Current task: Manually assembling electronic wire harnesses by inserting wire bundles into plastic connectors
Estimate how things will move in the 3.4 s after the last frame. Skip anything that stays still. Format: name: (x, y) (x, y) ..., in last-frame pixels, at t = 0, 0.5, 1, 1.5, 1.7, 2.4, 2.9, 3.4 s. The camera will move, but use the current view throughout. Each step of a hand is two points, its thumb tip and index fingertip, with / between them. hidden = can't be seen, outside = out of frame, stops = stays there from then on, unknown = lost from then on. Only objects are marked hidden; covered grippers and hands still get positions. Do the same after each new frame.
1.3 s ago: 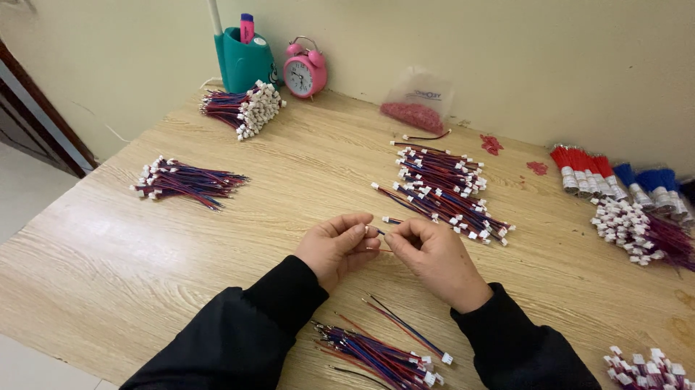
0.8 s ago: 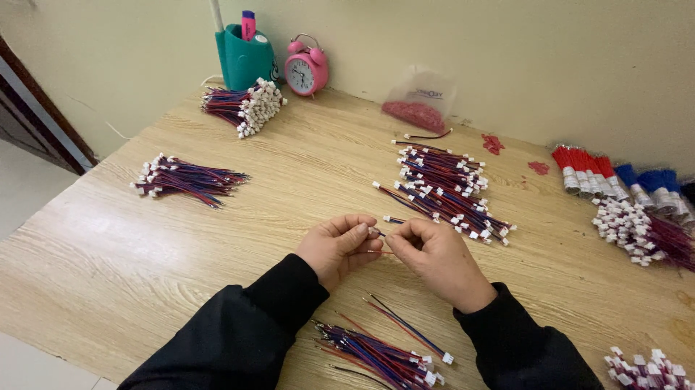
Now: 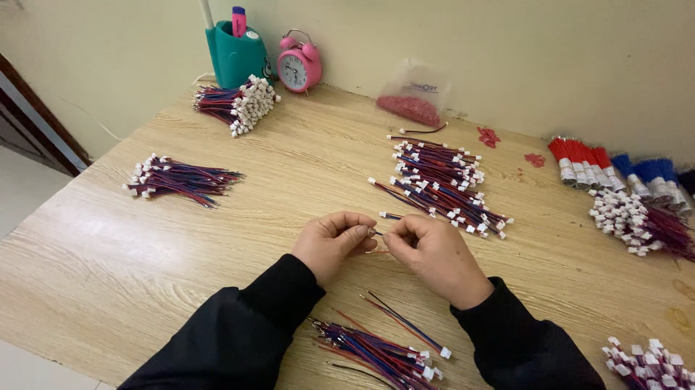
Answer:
red, blue and black wire harness with white connector: (379, 234) (379, 237) (376, 229) (374, 226) (378, 227) (379, 228) (379, 228) (423, 209)
left hand: (365, 228)/(370, 221) (368, 231)/(373, 224) (366, 224)/(371, 217) (362, 220)/(367, 216) (364, 224)/(370, 219) (366, 225)/(370, 220) (370, 226)/(374, 220) (391, 252)/(393, 235)
right hand: (386, 236)/(387, 239) (386, 237)/(386, 241) (383, 227)/(376, 228) (372, 241)/(367, 243) (383, 231)/(385, 235) (382, 233)/(386, 239) (382, 232)/(381, 234) (428, 218)/(423, 213)

